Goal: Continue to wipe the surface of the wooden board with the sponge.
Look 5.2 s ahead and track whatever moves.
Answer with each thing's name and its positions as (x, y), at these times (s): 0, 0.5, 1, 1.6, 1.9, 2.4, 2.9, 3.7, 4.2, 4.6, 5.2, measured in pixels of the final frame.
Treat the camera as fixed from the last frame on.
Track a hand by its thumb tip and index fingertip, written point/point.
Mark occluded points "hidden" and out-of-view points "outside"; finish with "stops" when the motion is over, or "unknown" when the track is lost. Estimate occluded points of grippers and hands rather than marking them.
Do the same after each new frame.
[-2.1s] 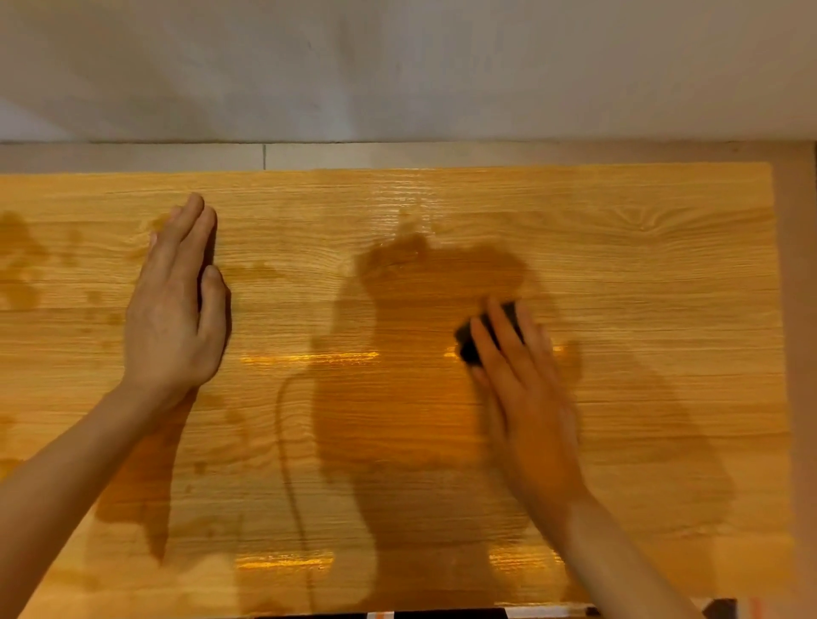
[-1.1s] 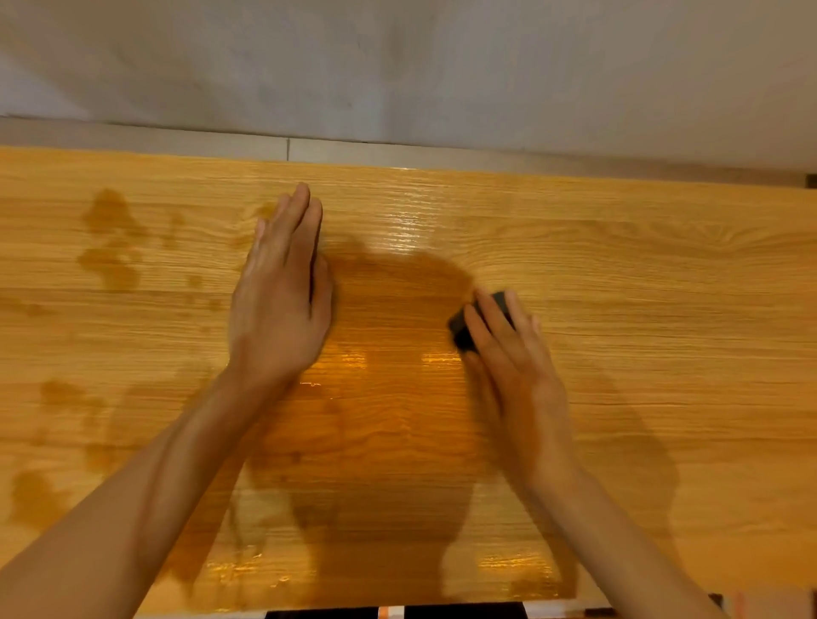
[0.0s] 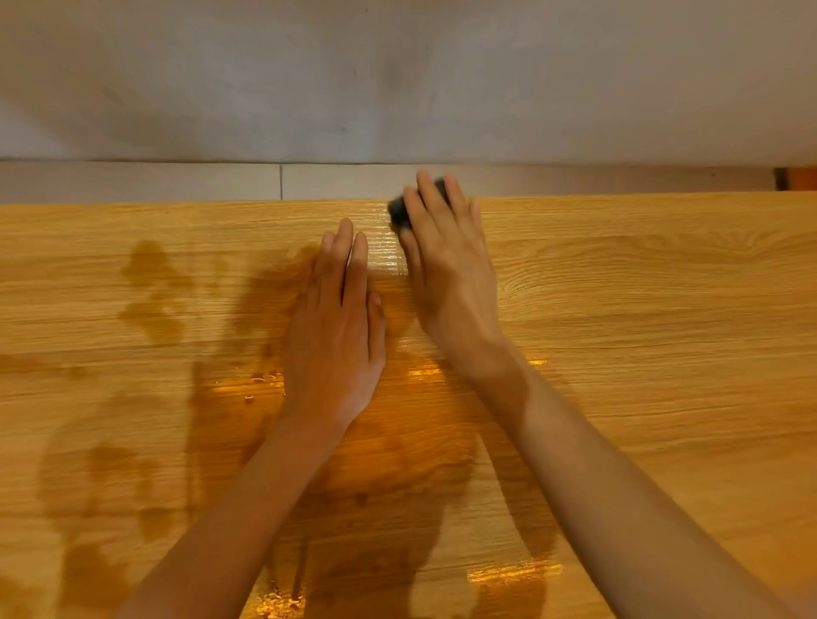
dark sponge: (419, 204) (667, 186) (426, 191) (417, 190) (438, 187) (138, 186) (232, 185) (378, 315) (334, 317) (307, 242) (263, 321)
left hand: (368, 286)/(356, 231) (372, 291)/(354, 237) (369, 292)/(358, 234) (333, 287)/(317, 238) (149, 301)/(123, 246) (138, 297)/(111, 242) (142, 298)/(112, 241) (139, 300)/(113, 244) (141, 297)/(112, 240) (134, 297)/(110, 244) (133, 294)/(108, 239)
right hand: (413, 228)/(414, 185) (682, 186)/(670, 191) (432, 186)/(431, 190) (414, 190)/(411, 170) (446, 173)/(452, 188) (137, 182)/(163, 191) (233, 182)/(250, 192) (371, 346)/(377, 301) (326, 345)/(329, 296) (295, 269)/(302, 226) (252, 354)/(250, 303)

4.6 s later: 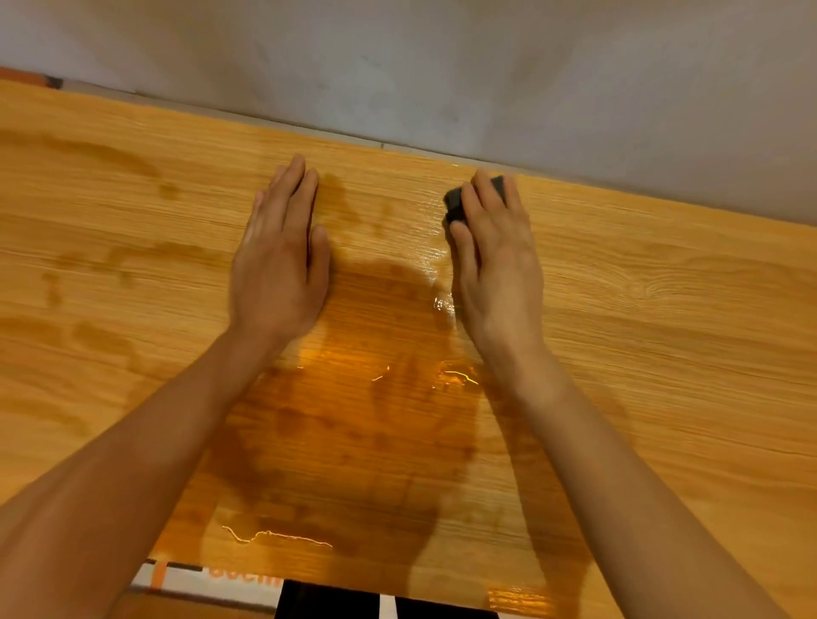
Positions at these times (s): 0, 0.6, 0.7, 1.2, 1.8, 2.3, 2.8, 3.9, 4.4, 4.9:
dark sponge: (475, 200) (418, 265) (413, 278) (382, 286) (355, 240) (334, 270) (353, 274) (519, 350) (525, 369) (313, 358)
left hand: (312, 219)/(302, 168) (311, 217)/(301, 164) (311, 218)/(303, 167) (311, 222)/(301, 167) (272, 285)/(259, 226) (273, 283)/(260, 222) (266, 283)/(255, 226) (246, 351)/(244, 293) (248, 388)/(245, 328) (250, 389)/(244, 328)
right hand: (460, 223)/(471, 185) (403, 292)/(408, 247) (395, 307)/(400, 263) (367, 311)/(372, 262) (340, 259)/(350, 220) (314, 289)/(332, 247) (339, 289)/(364, 253) (501, 362)/(530, 330) (521, 397)/(533, 356) (315, 381)/(323, 333)

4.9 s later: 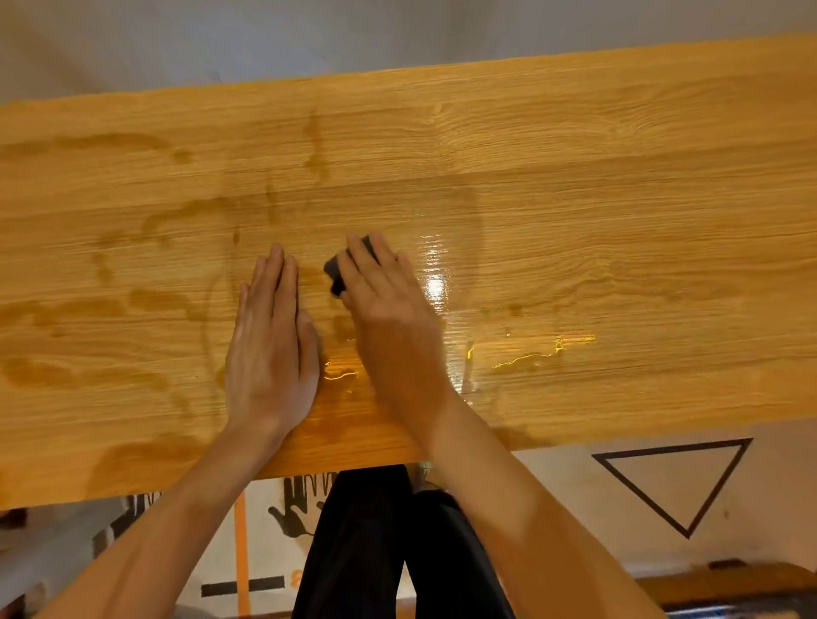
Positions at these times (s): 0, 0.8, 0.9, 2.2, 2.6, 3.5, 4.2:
dark sponge: (350, 264) (500, 289) (603, 292) (536, 391) (480, 425) (385, 374) (338, 440)
left hand: (301, 305)/(281, 256) (298, 307)/(281, 259) (299, 308)/(282, 259) (276, 379)/(263, 324) stops
right hand: (357, 284)/(353, 239) (507, 319)/(504, 273) (597, 320)/(606, 278) (534, 419)/(527, 374) (474, 452)/(474, 407) (378, 398)/(381, 355) (332, 465)/(329, 420)

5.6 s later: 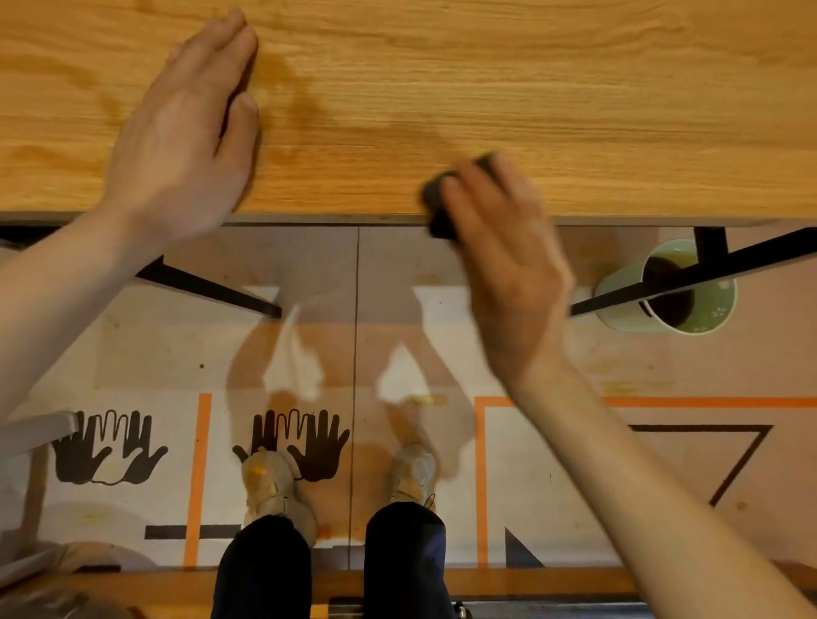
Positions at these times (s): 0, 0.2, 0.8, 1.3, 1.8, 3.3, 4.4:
dark sponge: (457, 197) (350, 198) (353, 196) (220, 189) (258, 195) (264, 81) outside
left hand: (245, 89)/(238, 20) (241, 84)/(235, 16) (180, 59)/outside outside outside outside outside
right hand: (461, 221)/(464, 184) (384, 225)/(360, 177) (364, 218)/(365, 163) (232, 221)/(211, 171) (258, 225)/(252, 180) (250, 102)/(263, 63) (116, 16)/outside

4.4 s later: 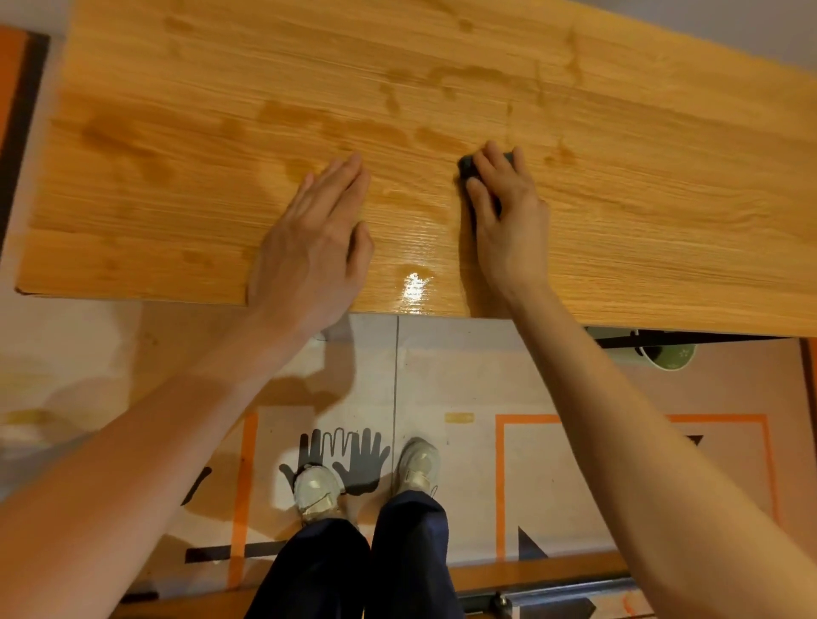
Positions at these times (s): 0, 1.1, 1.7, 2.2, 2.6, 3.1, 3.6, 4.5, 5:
dark sponge: (485, 167) (523, 223) (572, 186) (545, 173) (409, 130) (486, 121) (552, 120) (406, 48) (561, 78)
left hand: (359, 217)/(357, 163) (356, 215)/(357, 169) (359, 222)/(360, 167) (361, 189)/(355, 139) (354, 82)/(345, 37) (348, 85)/(344, 38) (350, 91)/(345, 44) (359, 92)/(350, 46) (350, 32)/outside
right hand: (476, 181)/(478, 155) (513, 240)/(517, 206) (569, 204)/(569, 177) (542, 191)/(541, 161) (399, 155)/(404, 114) (481, 136)/(487, 112) (546, 133)/(552, 118) (401, 65)/(402, 41) (559, 95)/(552, 68)

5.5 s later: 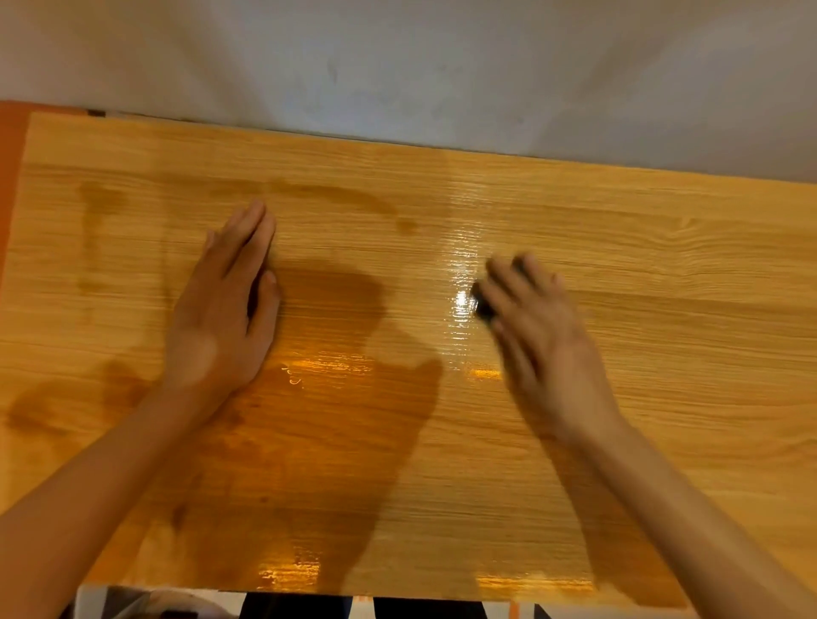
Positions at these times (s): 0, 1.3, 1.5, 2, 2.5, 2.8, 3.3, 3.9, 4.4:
dark sponge: (498, 290) (342, 297) (381, 153) (341, 119) (424, 135) (516, 141) (376, 136) (326, 132) (190, 110)
left hand: (267, 269)/(261, 214) (270, 268)/(265, 212) (269, 267)/(264, 211) (258, 237)/(250, 180) (250, 206)/(233, 146) (255, 207)/(239, 147) (250, 204)/(233, 149) (100, 208)/(78, 151) (94, 214)/(68, 153)
right hand: (498, 315)/(487, 273) (350, 332)/(326, 286) (373, 171)/(374, 135) (329, 132)/(336, 100) (432, 137)/(433, 136) (526, 134)/(520, 145) (371, 135)/(380, 112) (324, 147)/(338, 97) (185, 95)/(220, 124)

